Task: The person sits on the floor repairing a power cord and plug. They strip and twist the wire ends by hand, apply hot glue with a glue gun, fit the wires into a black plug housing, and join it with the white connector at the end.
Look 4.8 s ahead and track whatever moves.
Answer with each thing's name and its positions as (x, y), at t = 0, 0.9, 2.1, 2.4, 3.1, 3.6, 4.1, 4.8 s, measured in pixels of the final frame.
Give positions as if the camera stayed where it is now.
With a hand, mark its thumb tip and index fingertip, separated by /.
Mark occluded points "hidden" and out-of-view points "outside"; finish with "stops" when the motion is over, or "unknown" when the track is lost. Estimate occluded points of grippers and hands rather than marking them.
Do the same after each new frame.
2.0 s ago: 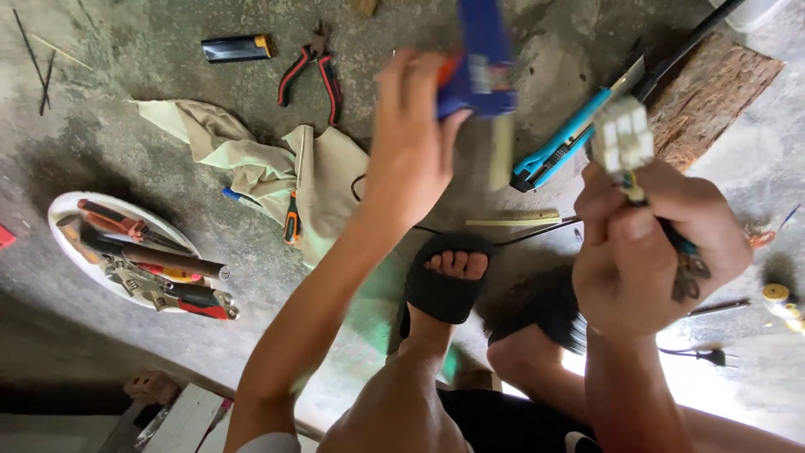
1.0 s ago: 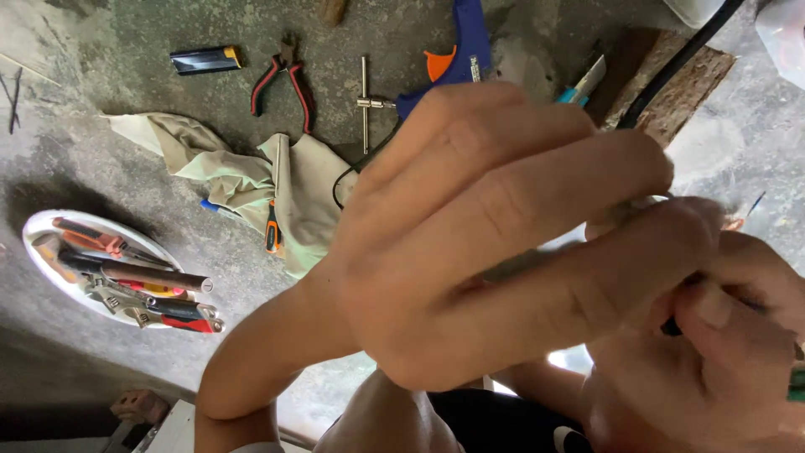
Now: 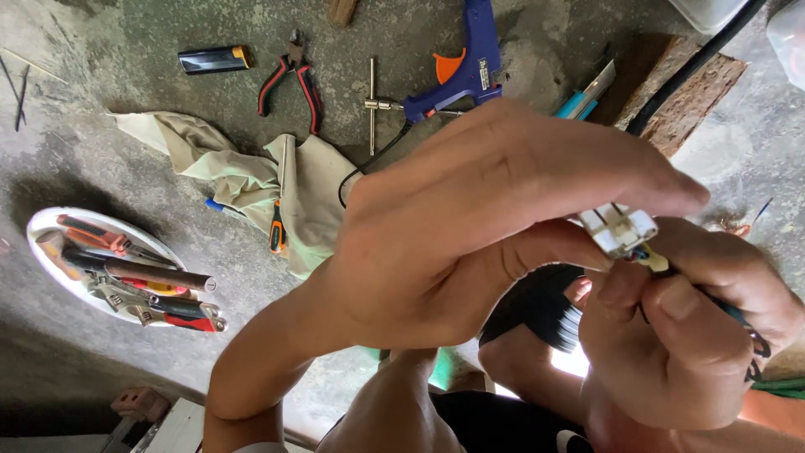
black cable with white connector and colored wires: (664, 271) (666, 273) (672, 296) (679, 290) (703, 273) (632, 380) (492, 382) (444, 369)
left hand: (609, 245)/(633, 202) (595, 260)/(640, 175) (568, 203)/(628, 189) (587, 215)/(659, 203) (667, 328)/(698, 304) (503, 450)/(558, 415) outside/(431, 428) outside/(399, 366)
right hand: (625, 269)/(659, 284) (628, 272)/(667, 283) (603, 267)/(606, 256) (623, 260)/(613, 250) (630, 242)/(714, 207) (625, 324)/(670, 293) (483, 336)/(530, 311) (465, 327)/(488, 316)

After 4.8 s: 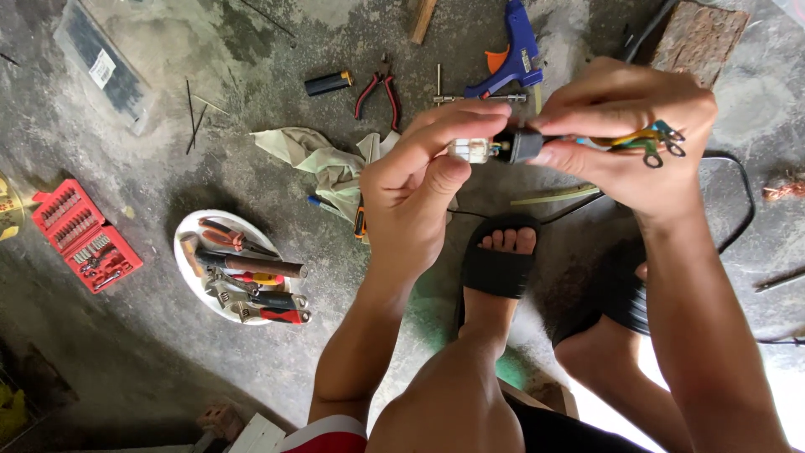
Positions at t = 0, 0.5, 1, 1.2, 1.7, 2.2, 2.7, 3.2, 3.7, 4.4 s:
black cable with white connector and colored wires: (521, 145) (511, 148) (503, 158) (487, 161) (497, 151) (486, 157) (478, 153) (475, 165) (462, 161) (512, 209)
left hand: (464, 164)/(488, 136) (464, 177)/(483, 146) (508, 203)/(492, 109) (497, 178)/(486, 131) (495, 169)/(483, 125) (481, 173)/(474, 132) (461, 170)/(462, 126) (481, 174)/(471, 135) (478, 172)/(461, 136) (523, 213)/(529, 180)
right hand: (535, 148)/(550, 115) (522, 158)/(535, 125) (519, 169)/(532, 133) (531, 158)/(540, 117) (557, 134)/(568, 132) (560, 138)/(571, 128) (547, 148)/(568, 127) (573, 137)/(578, 122) (560, 121)/(592, 85) (556, 121)/(585, 117)

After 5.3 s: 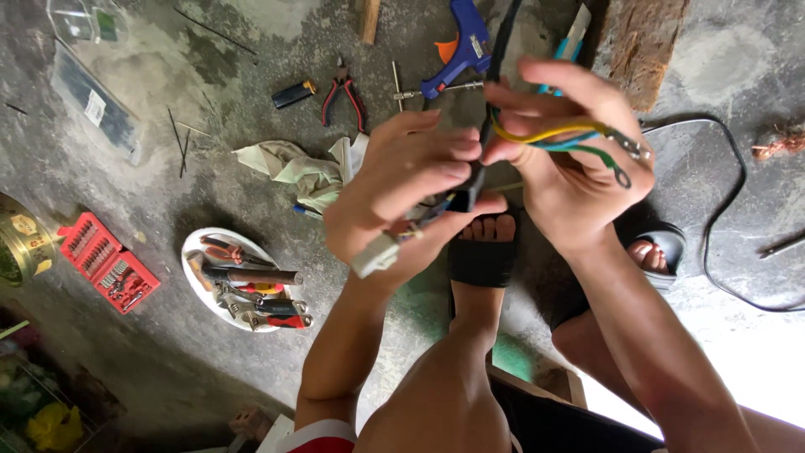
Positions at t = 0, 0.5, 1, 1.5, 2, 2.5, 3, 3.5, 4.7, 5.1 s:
black cable with white connector and colored wires: (465, 193) (481, 184) (447, 158) (464, 153) (506, 185) (539, 222) (532, 226) (492, 193) (512, 190) (511, 187)
left hand: (501, 210)/(454, 167) (519, 183)/(482, 148) (479, 168)/(439, 129) (504, 175)/(434, 151) (513, 239)/(466, 148) (483, 244)/(463, 224) (487, 242)/(463, 219) (472, 208)/(432, 205) (454, 234)/(448, 189) (436, 213)/(443, 185)
right hand: (486, 128)/(515, 101) (497, 143)/(518, 146) (494, 168)/(522, 159) (508, 181)/(541, 167) (510, 213)/(539, 156) (534, 212)/(557, 181) (539, 210)/(558, 196) (482, 208)/(515, 176) (520, 201)/(543, 152) (539, 190)/(530, 146)

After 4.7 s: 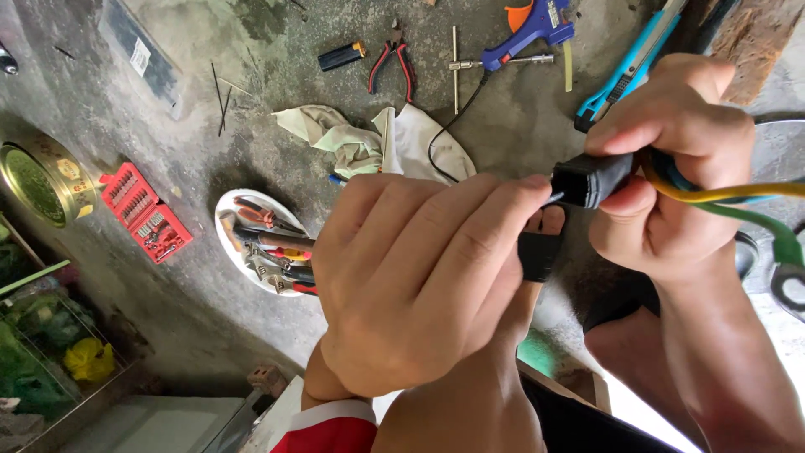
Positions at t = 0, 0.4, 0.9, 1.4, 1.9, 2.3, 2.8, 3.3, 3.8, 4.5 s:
black cable with white connector and colored wires: (591, 179) (594, 176) (584, 162) (580, 163) (556, 163) (545, 202) (536, 201) (566, 214) (527, 205) (581, 154)
left hand: (519, 225)/(524, 173) (501, 199)/(521, 168) (495, 194)/(499, 165) (471, 184)/(486, 169) (478, 195)/(472, 171) (495, 234)/(493, 184) (537, 215)/(525, 163) (543, 244)/(551, 182) (526, 227)/(513, 171) (484, 183)/(504, 139)
right hand: (592, 192)/(626, 136) (626, 182)/(614, 128) (608, 162)/(603, 123) (605, 166)/(603, 118) (569, 167)/(582, 129) (545, 166)/(558, 159) (595, 162)/(579, 122) (641, 188)/(606, 173) (673, 131)/(625, 149) (598, 129)/(610, 138)

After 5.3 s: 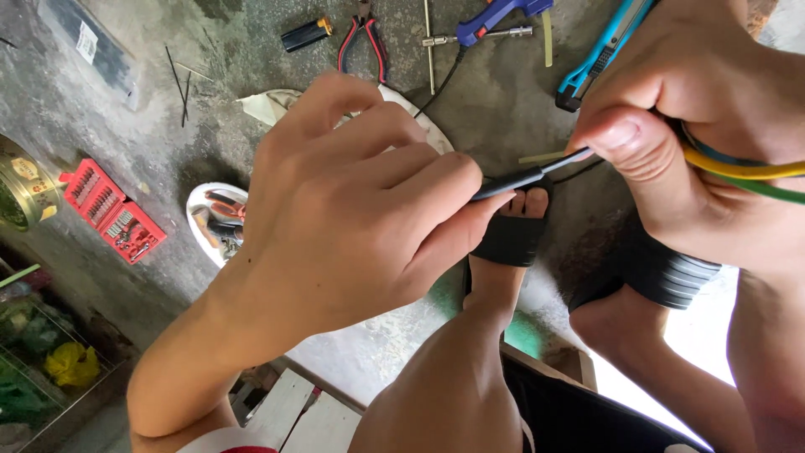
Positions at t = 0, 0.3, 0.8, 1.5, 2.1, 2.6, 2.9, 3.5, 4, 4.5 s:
black cable with white connector and colored wires: (503, 186) (497, 187) (492, 185) (568, 244) (596, 208) (516, 177) (503, 165) (558, 138) (579, 122) (534, 144)
left hand: (482, 194)/(439, 205) (488, 195)/(436, 205) (483, 195)/(464, 166) (527, 283)/(552, 199) (540, 263)/(543, 217) (553, 204)/(532, 146) (516, 166)/(507, 139) (504, 174)/(537, 137) (525, 189)/(551, 125) (488, 190)/(466, 116)
right hand: (580, 126)/(594, 128) (579, 129)/(597, 132) (588, 138)/(601, 133) (620, 149)/(637, 124) (628, 186)/(613, 148) (620, 172)/(639, 106) (592, 112)/(625, 96) (584, 113)/(608, 87) (582, 116)/(626, 95) (625, 116)/(658, 83)

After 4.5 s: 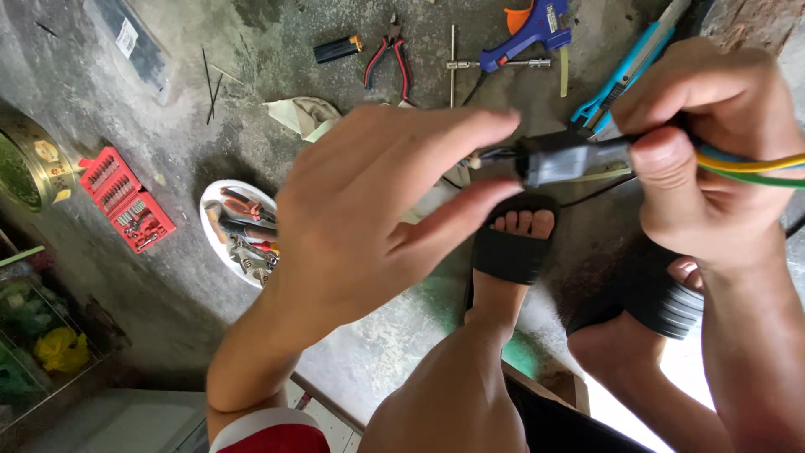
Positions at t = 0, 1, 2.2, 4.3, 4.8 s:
black cable with white connector and colored wires: (553, 160) (576, 182) (557, 199) hidden (695, 203)
black lighter with yellow top: (338, 48) (338, 48) (338, 48) hidden (419, 73)
left hand: (513, 195)/(503, 126) (487, 252)/(488, 226) (492, 223)/(490, 210) (361, 81)/(354, 87) (428, 88)/(419, 74)
right hand: (635, 142)/(665, 115) (634, 145)/(628, 130) (623, 159)/(618, 142) unknown

